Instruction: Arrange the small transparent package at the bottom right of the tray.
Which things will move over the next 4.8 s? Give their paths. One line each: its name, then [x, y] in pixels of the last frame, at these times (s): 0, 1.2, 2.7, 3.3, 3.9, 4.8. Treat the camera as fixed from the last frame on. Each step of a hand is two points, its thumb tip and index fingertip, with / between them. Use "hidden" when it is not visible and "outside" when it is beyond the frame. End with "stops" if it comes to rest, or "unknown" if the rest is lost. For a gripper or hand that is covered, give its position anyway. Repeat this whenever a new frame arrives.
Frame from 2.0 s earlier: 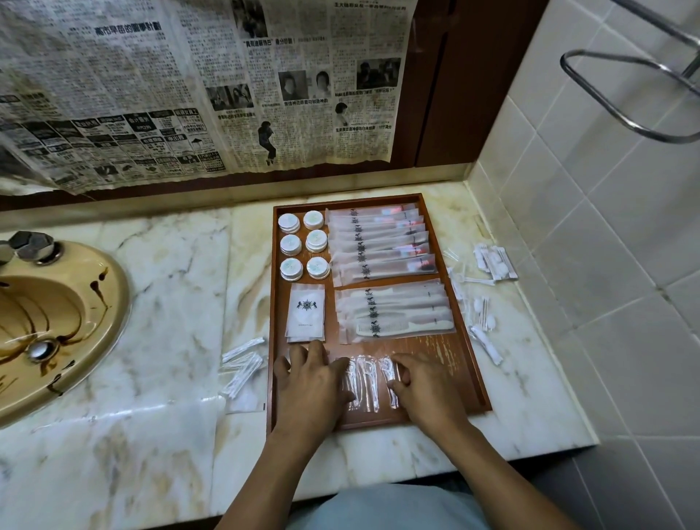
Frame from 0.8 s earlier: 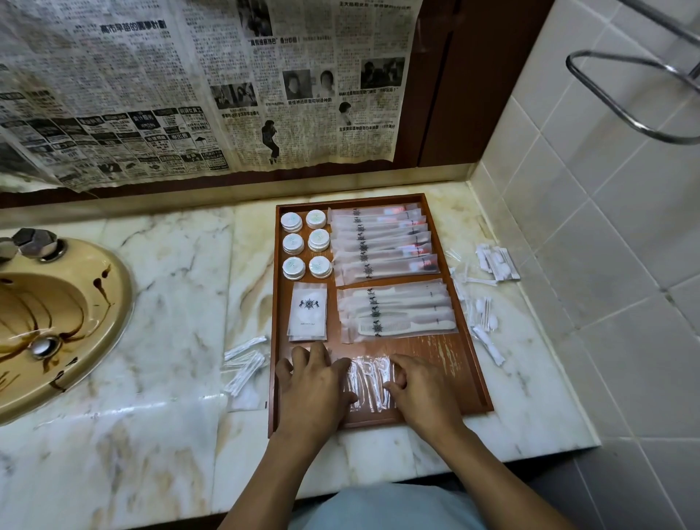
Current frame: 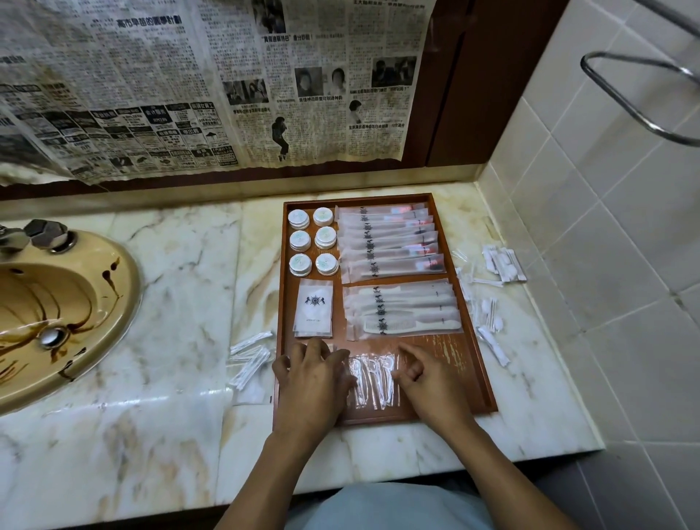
clear cotton swab packet: [250, 368] [258, 348] [508, 330] [514, 345] stops
clear floss pick packet: hidden hidden [258, 353] [337, 330] [382, 352] [394, 352]
left hand: [349, 375]/[345, 354] [241, 353]/[247, 346] [242, 355]/[252, 357] [331, 343]/[324, 334] [380, 364]/[371, 366] [387, 353]/[393, 364]
right hand: [394, 372]/[399, 339] [403, 365]/[407, 341] [500, 341]/[497, 350] [433, 333]/[430, 332] [392, 339]/[392, 348] [401, 342]/[395, 342]

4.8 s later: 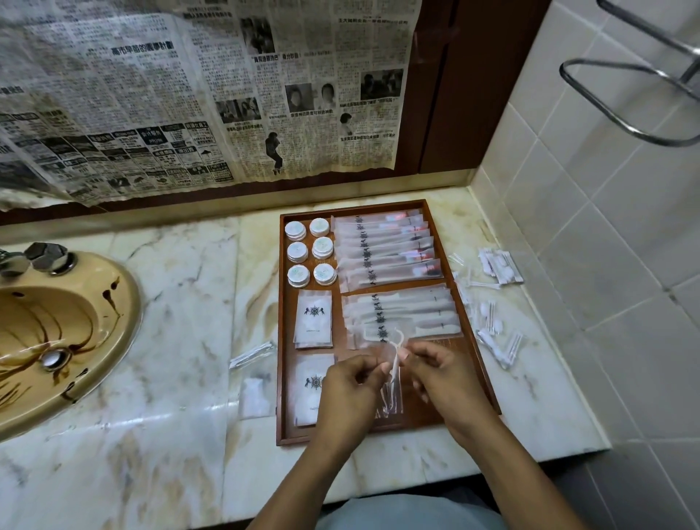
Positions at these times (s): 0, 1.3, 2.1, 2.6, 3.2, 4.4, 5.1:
white sachet with black crest: [255, 398] [255, 398] [255, 398] [255, 398] [255, 398] [257, 397] [304, 369]
clear floss pick packet: [394, 361] [383, 384] [381, 389] [378, 388] [378, 388] [378, 388] hidden
left hand: [387, 361]/[394, 373] [370, 381]/[365, 359] [379, 390]/[367, 360] [368, 390]/[357, 362] [359, 388]/[354, 361] [257, 384]/[234, 387] [302, 380]/[294, 379]
right hand: [400, 350]/[394, 350] [404, 388]/[401, 393] [388, 385]/[401, 393] [403, 384]/[400, 393] [400, 383]/[401, 393] [409, 365]/[405, 365] [322, 356]/[321, 373]

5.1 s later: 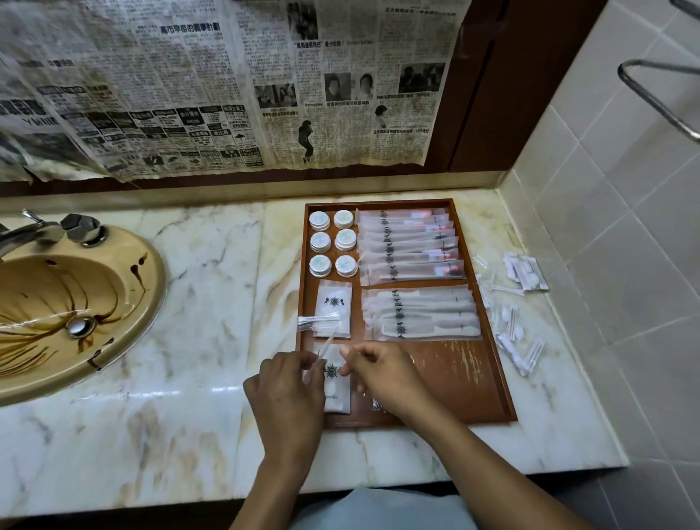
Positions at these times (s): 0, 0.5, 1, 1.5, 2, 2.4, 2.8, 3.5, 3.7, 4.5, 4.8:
white sachet with black crest: [327, 355] [349, 352] [332, 377] [330, 379] [328, 379] [331, 373] stops
clear cotton swab packet: [318, 322] [318, 322] [318, 322] [318, 322] [318, 322] [294, 320] [311, 313] [466, 323] [522, 340] [594, 342] [604, 340]
left hand: [321, 367]/[314, 365] [322, 360]/[318, 350] [315, 371]/[315, 373] [312, 370]/[305, 371] [303, 351]/[300, 353] [303, 319]/[295, 305] [303, 316]/[298, 316] [428, 350]/[421, 353] [434, 356]/[433, 360] [492, 278]/[484, 279] [490, 280]/[479, 277]
right hand: [343, 345]/[340, 362] [368, 341]/[374, 358] [347, 366]/[355, 379] [339, 363]/[350, 367] [346, 359]/[356, 363] [375, 352]/[372, 344] [392, 348]/[391, 337] [446, 331]/[443, 337] [509, 344]/[504, 346] [558, 360]/[564, 346] [561, 351]/[559, 340]

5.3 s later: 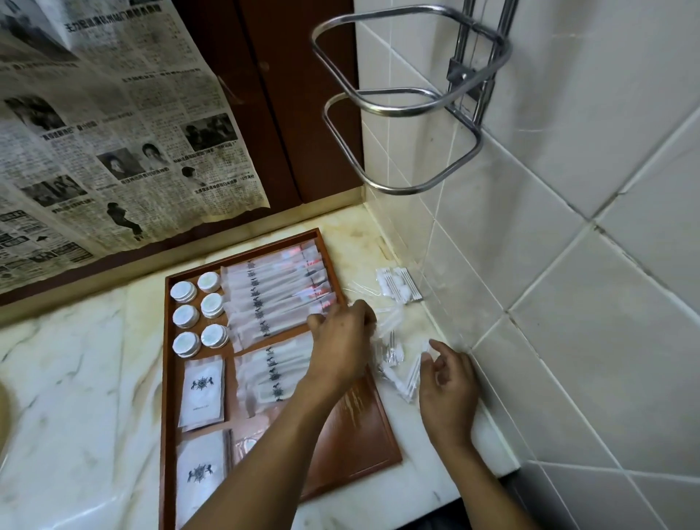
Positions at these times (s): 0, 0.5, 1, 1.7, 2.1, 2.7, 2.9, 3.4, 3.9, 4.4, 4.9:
clear floss pick packet: [384, 322] [367, 360] [336, 395] [328, 390] [323, 384] [330, 367] [335, 380] [327, 408] [306, 421] [241, 476] [169, 489]
clear floss pick packet: hidden hidden hidden hidden [393, 315] [352, 364] [347, 381] [334, 404] [315, 415] [287, 450] [266, 462]
left hand: [360, 323]/[371, 321] [346, 352]/[343, 372] [327, 370]/[323, 395] [322, 367]/[323, 371] [317, 361]/[321, 373] [340, 366]/[347, 336] [332, 371]/[337, 366] [330, 429]/[318, 433] [305, 440]/[292, 445] [239, 452]/[239, 458] [152, 473]/[167, 457]
right hand: [427, 355]/[431, 343] [395, 363]/[393, 363] [393, 364]/[387, 349] [378, 348]/[388, 336] [391, 329]/[394, 332] [361, 376]/[361, 373] [353, 381]/[348, 382] [344, 388]/[333, 377] [322, 413]/[322, 393] [291, 420]/[290, 422] [267, 435]/[262, 448]

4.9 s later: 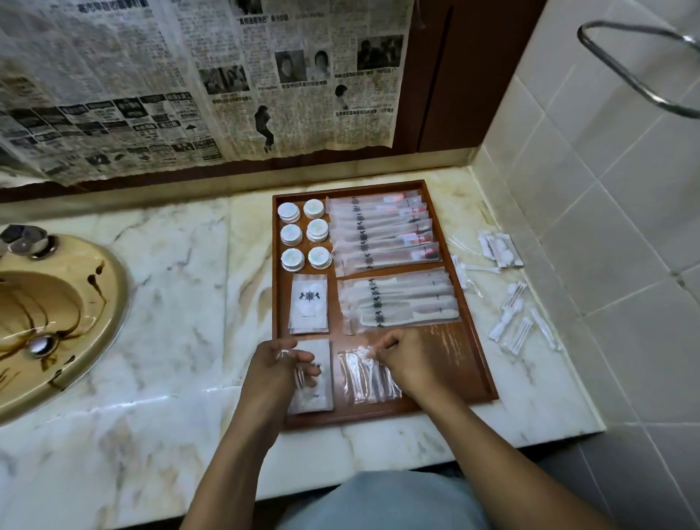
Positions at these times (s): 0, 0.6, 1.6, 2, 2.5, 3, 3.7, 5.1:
clear floss pick packet: [300, 372] [321, 369] [354, 378] [354, 377] [355, 375] [356, 374] hidden hidden
clear floss pick packet: [464, 247] [464, 247] [464, 247] [464, 247] [464, 247] [464, 247] [464, 247] [462, 220]
left hand: [286, 355]/[296, 345] [321, 343]/[321, 347] [349, 349]/[346, 350] [357, 344]/[350, 340] [356, 346]/[348, 337] [355, 345]/[350, 336] [411, 299]/[415, 298] [458, 219]/[462, 222]
right hand: [372, 352]/[376, 359] [371, 350]/[376, 349] [369, 387]/[370, 400] [359, 385]/[376, 400] [393, 368]/[400, 369] [392, 368]/[398, 377] [489, 298]/[488, 288] [514, 283]/[506, 290]

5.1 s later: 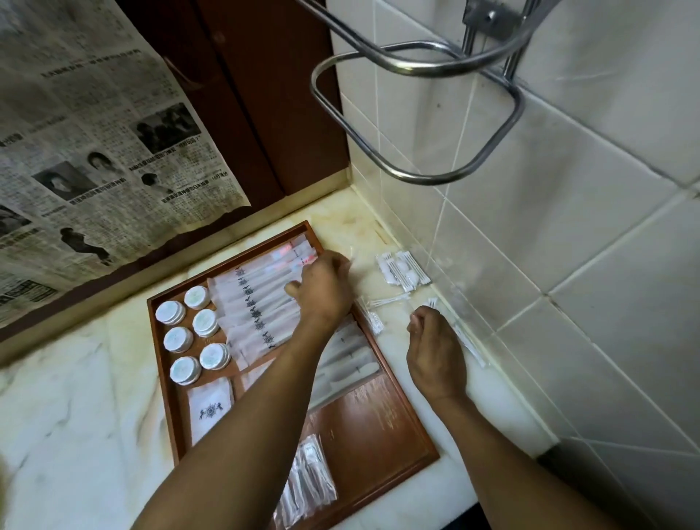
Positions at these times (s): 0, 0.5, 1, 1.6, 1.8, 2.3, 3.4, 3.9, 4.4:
clear floss pick packet: [349, 260] [310, 321] [280, 378] [258, 415] [255, 429] [231, 445] [222, 465] [244, 465] [276, 444]
clear floss pick packet: [413, 313] hidden hidden [323, 443] [295, 451] [267, 457] [283, 509] [294, 505] [305, 487]
left hand: [341, 263]/[347, 265] [300, 340]/[301, 326] [306, 395]/[306, 372] [276, 409]/[279, 421] [259, 417]/[262, 410] [234, 439]/[234, 443] [257, 462]/[252, 481] [281, 466]/[260, 501] [296, 451]/[286, 462]
right hand: [418, 316]/[417, 320] [418, 316]/[420, 319] [394, 332]/[397, 332] [296, 440]/[300, 435] [293, 452]/[286, 438] [287, 456]/[286, 454] [262, 486]/[267, 485] [282, 487]/[293, 489] [308, 491]/[319, 506]

